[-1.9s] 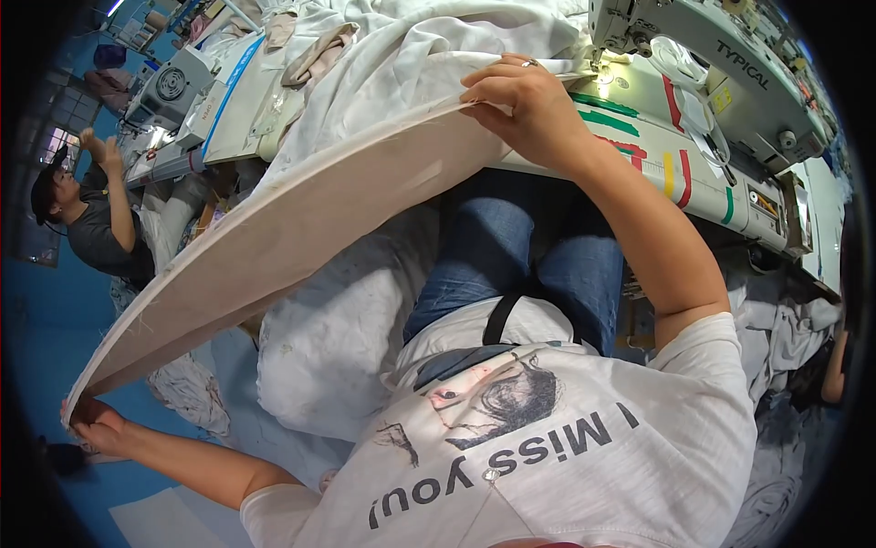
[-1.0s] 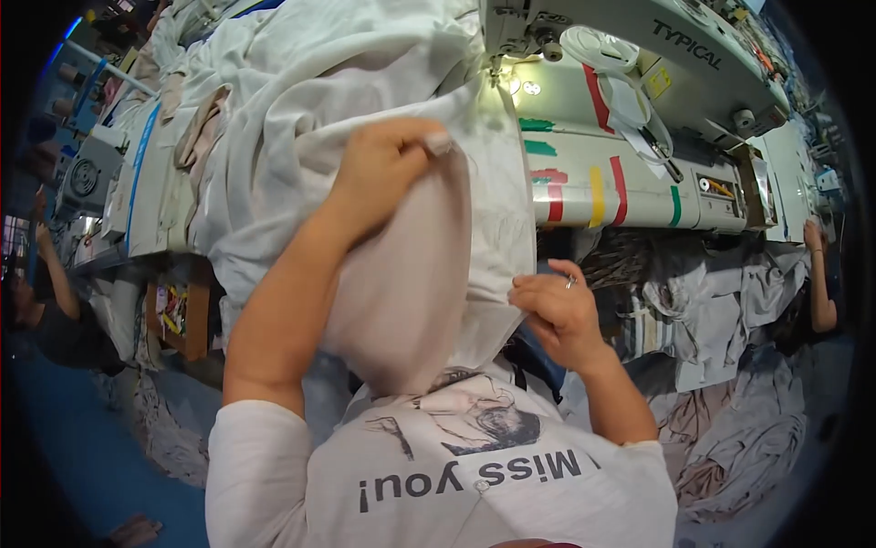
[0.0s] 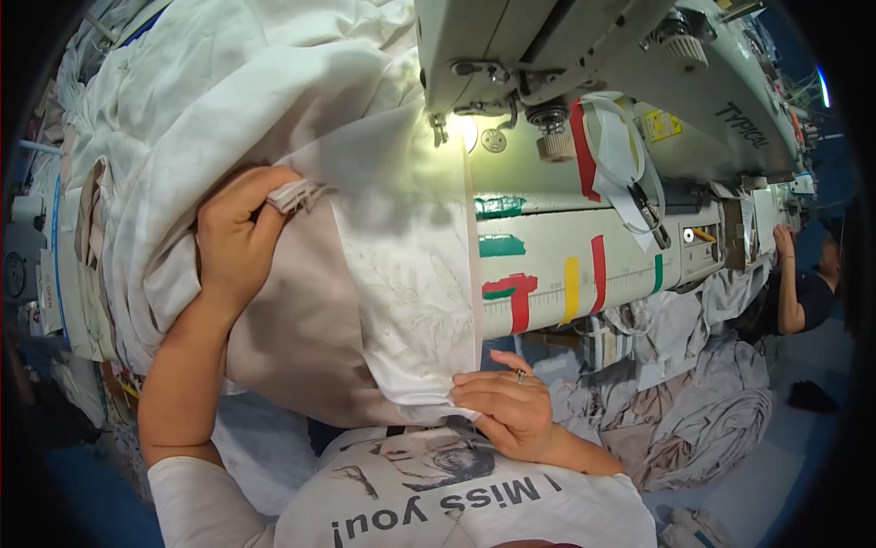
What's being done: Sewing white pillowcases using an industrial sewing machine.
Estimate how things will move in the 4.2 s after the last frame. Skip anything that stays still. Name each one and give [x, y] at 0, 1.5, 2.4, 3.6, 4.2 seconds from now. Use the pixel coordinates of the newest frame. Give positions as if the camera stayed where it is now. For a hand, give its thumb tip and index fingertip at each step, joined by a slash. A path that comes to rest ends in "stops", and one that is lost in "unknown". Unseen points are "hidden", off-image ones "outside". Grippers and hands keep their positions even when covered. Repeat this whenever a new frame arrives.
white and beige pillowcase: [322, 199] [220, 172] [250, 413] [315, 145] [283, 98]
right hand: [476, 412]/[459, 403] [504, 328]/[503, 307] [472, 440]/[459, 443] [452, 307]/[445, 293] [447, 219]/[438, 188]

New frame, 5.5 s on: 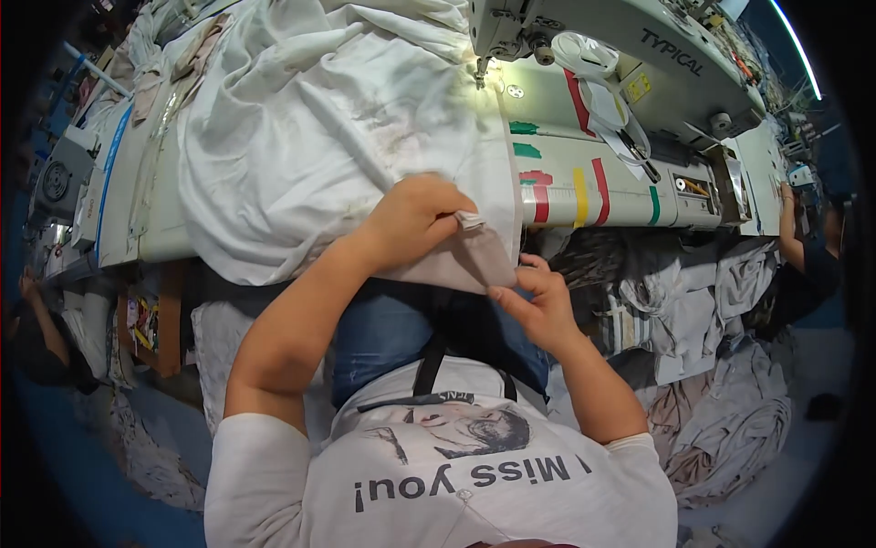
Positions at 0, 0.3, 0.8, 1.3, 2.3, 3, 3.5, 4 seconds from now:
white and beige pillowcase: [349, 144] [366, 126] [379, 75] [382, 42] [372, 150] [363, 135] [362, 130] [394, 134]
left hand: [461, 221]/[468, 217] [434, 216]/[448, 215] [432, 139]/[440, 139] [434, 96]/[447, 92] [472, 264]/[486, 247] [416, 207]/[426, 161] [496, 259]/[510, 255] [483, 52]/[482, 41]
right hand: [494, 296]/[497, 294] [484, 292]/[488, 287] [482, 209]/[486, 207] [486, 154]/[488, 151] [514, 263]/[508, 245] [504, 271]/[497, 253] [510, 275]/[503, 256] [514, 276]/[503, 253]

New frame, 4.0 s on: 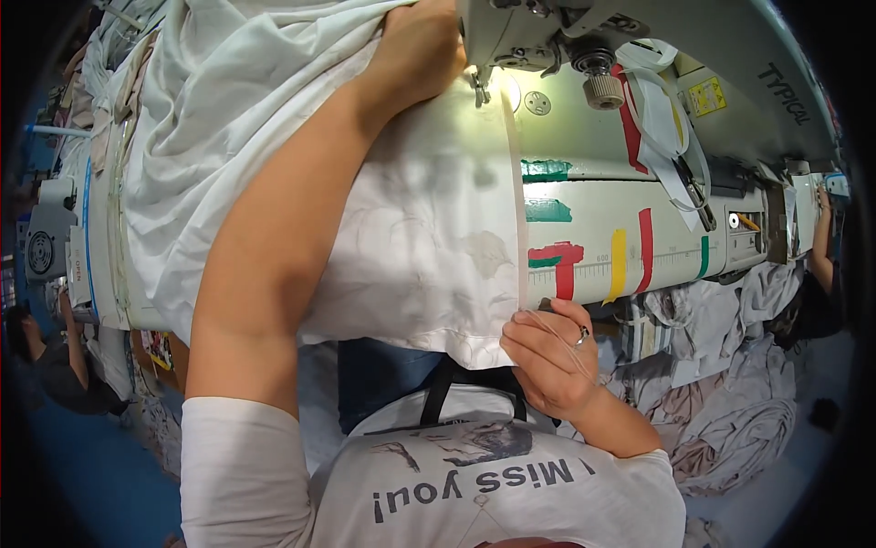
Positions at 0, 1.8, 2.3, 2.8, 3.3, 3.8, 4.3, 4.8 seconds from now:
white and beige pillowcase: [363, 185] [386, 167] [363, 136] [330, 119] [330, 118] [322, 136] [334, 139] [359, 141]
small white care label: hidden [676, 194] [676, 194] [676, 194] [673, 193] [592, 190] [569, 213] [580, 223]
left hand: [489, 34]/[487, 17] [379, 112]/[393, 54] [316, 142]/[308, 124] [640, 160]/[646, 124] [649, 156]/[646, 125] [562, 149]/[550, 134] [546, 199]/[567, 187] [574, 223]/[574, 218]
right hand: [522, 356]/[510, 340] [527, 299]/[520, 277] [506, 298]/[494, 283] [502, 305]/[497, 289] [499, 301]/[493, 289] [500, 306]/[493, 290] stops

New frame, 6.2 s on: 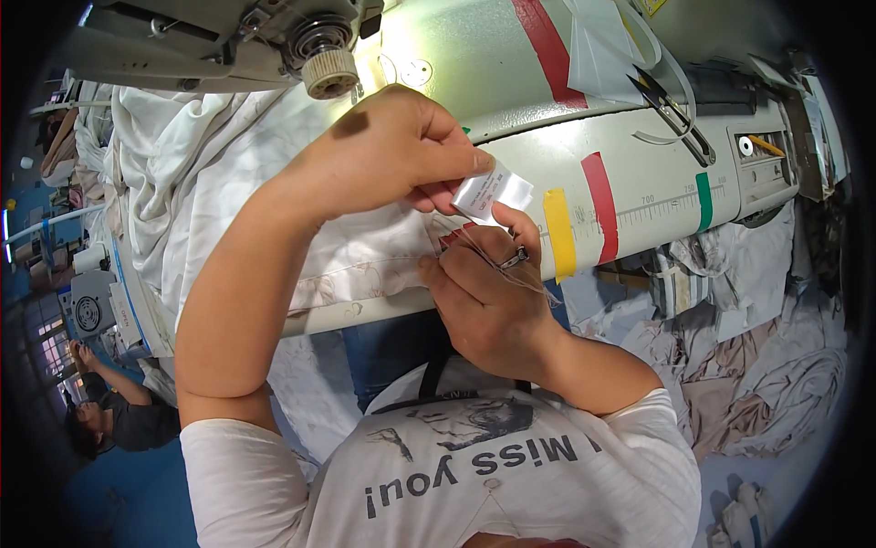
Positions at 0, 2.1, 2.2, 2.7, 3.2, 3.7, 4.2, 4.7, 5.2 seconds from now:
white and beige pillowcase: [226, 178] [246, 157] [247, 160] [232, 163] [224, 165] [225, 153] [212, 130] [207, 126] [225, 146]
small white care label: [493, 195] [366, 150] [363, 152] [354, 143] [329, 114] [332, 100] [284, 62] stops
left hand: [489, 162]/[465, 179] [356, 193]/[369, 180] [356, 193]/[364, 185] [360, 178]/[367, 160] [345, 139]/[349, 126] [348, 124]/[352, 113] [309, 82]/[314, 61] [286, 149]/[272, 97] [379, 230]/[390, 164]
right hand: [447, 290]/[433, 272] [474, 291]/[440, 266] [475, 292]/[441, 266] [477, 294]/[444, 269] [483, 295]/[448, 268] [479, 277]/[447, 253] [445, 208]/[415, 193] [434, 190]/[408, 176] [440, 184]/[417, 167]

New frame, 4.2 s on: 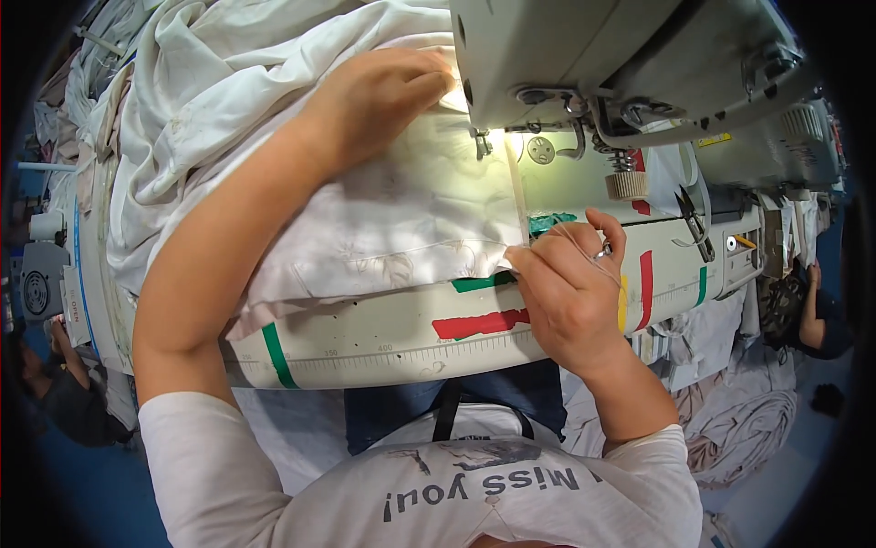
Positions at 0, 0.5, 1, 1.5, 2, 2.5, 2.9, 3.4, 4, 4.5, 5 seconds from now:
white and beige pillowcase: [274, 116] [261, 109] [294, 143] [319, 140] [311, 138] [292, 150] [294, 150] [294, 150] [294, 150] [304, 139] [296, 136]
thin white ribbon strip: [702, 181] [702, 181] [702, 181] [710, 200] [653, 188] [363, 182] [372, 173] [417, 165] [482, 185] [498, 188] [499, 191]
left hand: [420, 109]/[443, 92] [355, 170]/[359, 105] [462, 285]/[496, 226] [463, 292]/[494, 227] [461, 295]/[493, 229] [472, 292]/[500, 230] [467, 296]/[505, 227] [469, 293]/[498, 230] [463, 296]/[497, 227] stops
right hand: [529, 275]/[515, 259] [526, 258]/[512, 241] [532, 254]/[518, 235] [696, 255]/[701, 246] [593, 243]/[584, 222] [488, 268]/[469, 235] [607, 123]/[612, 115] [689, 139]/[693, 125] [551, 252]/[567, 190] [573, 249]/[597, 194] [583, 249]/[603, 194]

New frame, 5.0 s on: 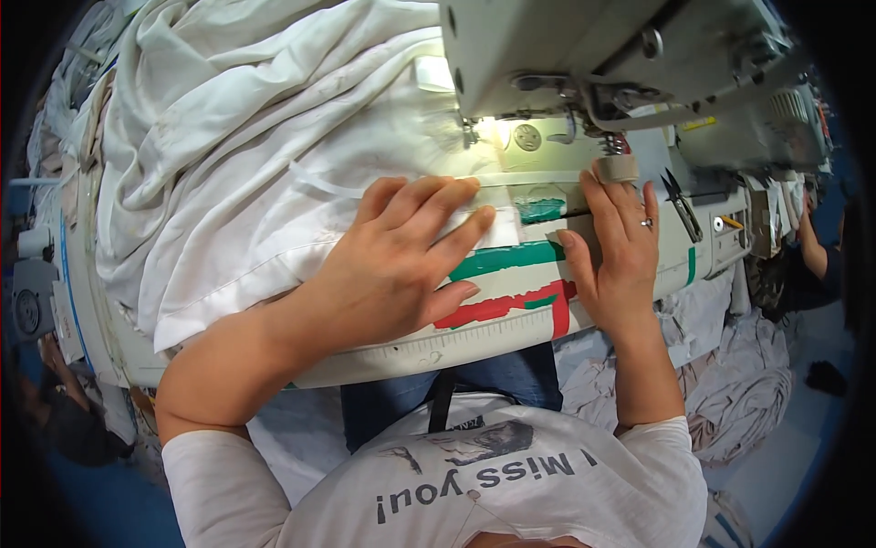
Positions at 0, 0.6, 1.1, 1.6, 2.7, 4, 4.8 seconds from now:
white and beige pillowcase: [274, 137] [261, 143] [262, 121] [265, 109] [265, 113] [257, 178] [244, 177]
thin white ribbon strip: [482, 179] [474, 181] [475, 141] [479, 125] [476, 127] [368, 149] [368, 149]
left hand: [448, 288]/[483, 215] [454, 289]/[483, 215] [457, 255]/[474, 177] [450, 230]/[475, 154] [451, 234]/[475, 159] [225, 302]/[213, 273] [209, 301]/[194, 294]
right hand: [568, 233]/[585, 177] [536, 243]/[551, 181] [522, 210]/[539, 148] [522, 202]/[542, 159] [555, 156]/[560, 136] [474, 304]/[468, 292] [477, 331]/[467, 325]

